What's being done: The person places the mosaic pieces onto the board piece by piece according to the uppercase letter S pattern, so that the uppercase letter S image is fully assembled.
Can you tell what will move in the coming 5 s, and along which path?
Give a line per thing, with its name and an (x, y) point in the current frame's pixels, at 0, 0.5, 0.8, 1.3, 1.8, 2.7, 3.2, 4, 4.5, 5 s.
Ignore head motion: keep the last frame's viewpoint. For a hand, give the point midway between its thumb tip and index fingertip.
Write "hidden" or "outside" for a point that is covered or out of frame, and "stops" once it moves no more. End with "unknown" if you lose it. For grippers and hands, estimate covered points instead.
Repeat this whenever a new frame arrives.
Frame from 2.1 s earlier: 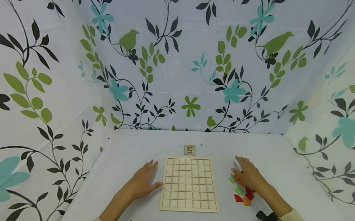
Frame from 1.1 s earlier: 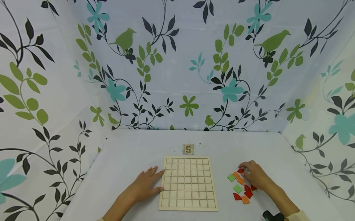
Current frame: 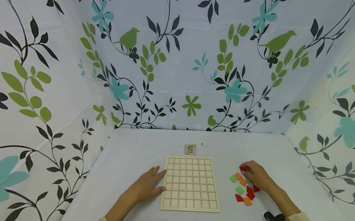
red quarter-circle tile: (243, 169) (242, 164) (236, 162) (217, 160) (199, 165) (195, 167) stops
orange square tile: (239, 176) (239, 176) (239, 176) (239, 176) (239, 176) (239, 176) (239, 176) (237, 176) (236, 173) (233, 168)
right hand: (238, 170) (236, 166) (230, 164) (211, 162) (194, 169) (191, 169) (198, 168) (235, 176) (233, 173) (229, 167)

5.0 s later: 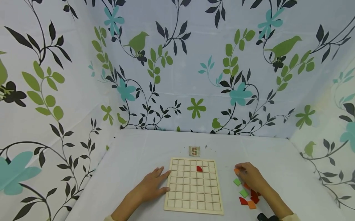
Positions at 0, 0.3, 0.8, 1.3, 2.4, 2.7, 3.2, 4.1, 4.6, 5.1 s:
orange square tile: (237, 171) (235, 170) (232, 169) (230, 167) (197, 166) (192, 168) stops
right hand: (233, 170) (229, 169) (227, 168) (225, 167) (193, 164) (188, 169) (188, 170) (190, 170) (210, 167) (255, 183)

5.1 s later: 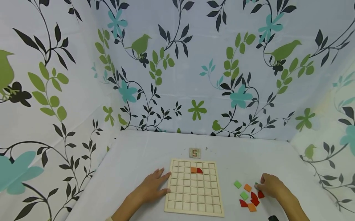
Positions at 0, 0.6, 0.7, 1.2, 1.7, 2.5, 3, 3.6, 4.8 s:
dark green quarter-circle tile: (257, 185) (255, 181) (255, 180) (247, 176) (237, 170) (208, 162) (190, 166) (187, 169) (187, 170)
right hand: (255, 185) (251, 182) (250, 181) (243, 176) (232, 171) (205, 163) (187, 167) (183, 170) (185, 170)

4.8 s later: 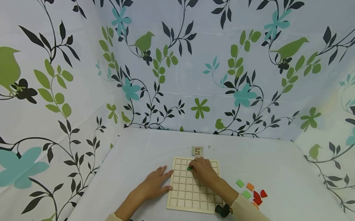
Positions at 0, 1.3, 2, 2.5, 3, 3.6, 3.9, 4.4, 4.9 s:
light green square tile: (240, 183) (240, 184) (239, 182) (239, 181) (235, 177) (225, 166) (210, 163) (191, 170) (189, 173)
right hand: (187, 169) (234, 189) (238, 192) (234, 181) (230, 177) (220, 167) (206, 164) (188, 171) (185, 176)

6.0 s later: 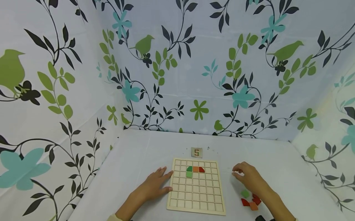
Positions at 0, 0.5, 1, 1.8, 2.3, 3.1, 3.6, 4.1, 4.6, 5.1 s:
red quarter-circle tile: hidden hidden hidden (253, 178) (238, 172) (203, 175) (189, 180) stops

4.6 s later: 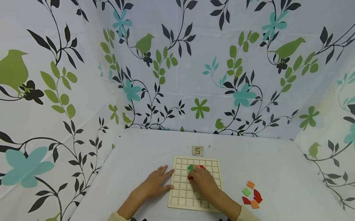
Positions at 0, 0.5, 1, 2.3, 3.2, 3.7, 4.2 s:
orange square tile: (251, 184) (251, 184) (251, 184) (248, 182) (245, 177) (236, 172) (214, 169)
right hand: (187, 180) (187, 179) (206, 175) (243, 179) (239, 176) (230, 172) (209, 169)

